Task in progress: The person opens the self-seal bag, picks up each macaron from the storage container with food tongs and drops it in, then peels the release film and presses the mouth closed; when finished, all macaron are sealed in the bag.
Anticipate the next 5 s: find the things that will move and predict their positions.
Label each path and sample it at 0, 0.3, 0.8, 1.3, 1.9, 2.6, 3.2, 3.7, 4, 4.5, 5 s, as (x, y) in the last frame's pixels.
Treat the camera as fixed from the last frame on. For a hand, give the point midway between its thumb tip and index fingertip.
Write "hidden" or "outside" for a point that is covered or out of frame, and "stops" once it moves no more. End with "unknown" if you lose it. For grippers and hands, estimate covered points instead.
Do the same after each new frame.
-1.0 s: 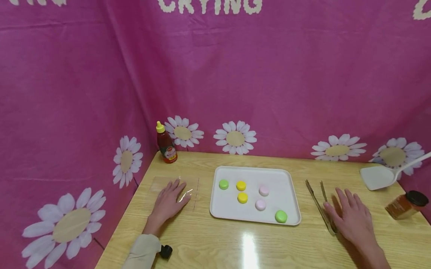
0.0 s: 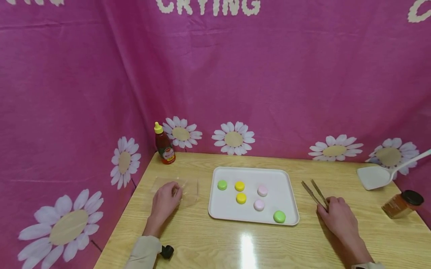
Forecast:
clear self-seal plastic bag: (182, 191) (182, 189) (187, 185) (191, 186) (193, 186) (194, 186) (193, 187) (194, 187) (195, 188) (195, 186) (194, 190)
metal food tongs: (321, 201) (324, 194) (300, 193) (283, 202) (282, 201) (282, 201) (280, 180) (259, 165) (250, 165) (231, 185) (220, 193)
pink macaron: (262, 191) (262, 191) (262, 191) (262, 191) (263, 191) (261, 192) (259, 167) (238, 154) (228, 155) (210, 180) (201, 192)
left hand: (184, 188) (186, 184) (191, 178) (194, 180) (195, 180) (196, 180) (197, 180) (199, 180) (200, 180) (200, 179) (204, 183)
right hand: (322, 200) (324, 196) (301, 194) (286, 202) (283, 202) (285, 203) (283, 183) (263, 170) (254, 171) (238, 188) (229, 195)

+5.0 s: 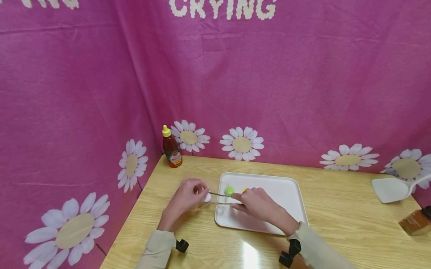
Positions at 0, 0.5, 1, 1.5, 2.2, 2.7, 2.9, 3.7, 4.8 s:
metal food tongs: (228, 200) (219, 199) (218, 200) (213, 200) (207, 200) (208, 200) (215, 200) (263, 203) (294, 221)
right hand: (236, 202) (230, 202) (230, 204) (225, 203) (216, 203) (219, 202) (226, 202) (264, 203) (298, 223)

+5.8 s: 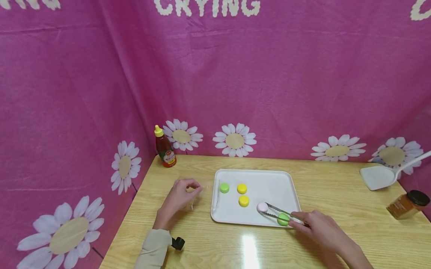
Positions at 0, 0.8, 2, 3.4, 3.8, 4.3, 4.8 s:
metal food tongs: (284, 216) (284, 215) (283, 207) (220, 194) (212, 192) (206, 191) (203, 190)
pink macaron: (263, 207) (263, 206) (261, 198) (203, 189) hidden hidden hidden
right hand: (288, 218) (289, 217) (287, 209) (228, 197) (219, 194) (210, 192) (205, 190)

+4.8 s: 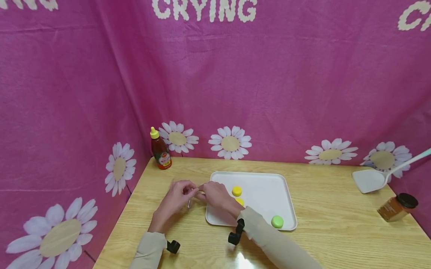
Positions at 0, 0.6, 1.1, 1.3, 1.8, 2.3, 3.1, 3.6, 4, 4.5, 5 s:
metal food tongs: (199, 192) (204, 193) (214, 196) (219, 197) (230, 199) (243, 209) (271, 223) (287, 230) (297, 232) (300, 231) (297, 226)
right hand: (200, 192) (207, 193) (217, 198) (222, 201) (232, 200) (246, 210) (276, 225) (291, 231) (300, 232) (305, 232) (301, 228)

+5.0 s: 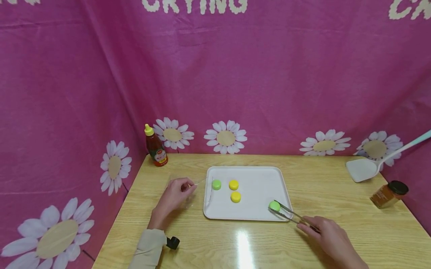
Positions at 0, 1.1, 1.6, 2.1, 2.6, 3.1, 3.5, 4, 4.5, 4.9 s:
metal food tongs: (293, 217) (289, 214) (269, 200) (229, 194) (208, 195) (202, 196) (200, 198) (200, 199) (203, 198) (210, 199)
green macaron: (275, 206) (271, 203) (247, 191) (209, 189) (190, 196) (184, 200) stops
right hand: (296, 219) (294, 215) (271, 201) (235, 198) (218, 198) (208, 197) (206, 199) (206, 199) (210, 200) (217, 199)

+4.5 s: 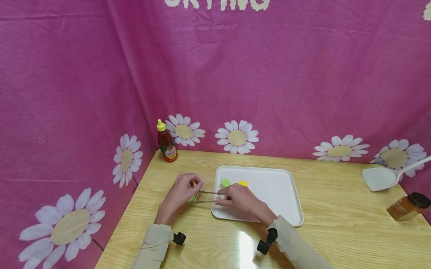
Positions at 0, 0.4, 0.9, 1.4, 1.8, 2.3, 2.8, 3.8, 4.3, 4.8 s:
metal food tongs: (212, 197) (219, 198) (231, 202) (251, 207) (263, 201) (265, 202) (265, 204) (264, 206) (263, 204) (241, 196)
yellow macaron: (244, 198) (244, 198) (244, 198) (244, 198) (244, 198) (244, 198) (244, 198) (245, 197) (243, 195) (221, 190)
right hand: (219, 199) (226, 199) (242, 205) (257, 211) (267, 204) (269, 205) (269, 206) (266, 205) (265, 203) (244, 196)

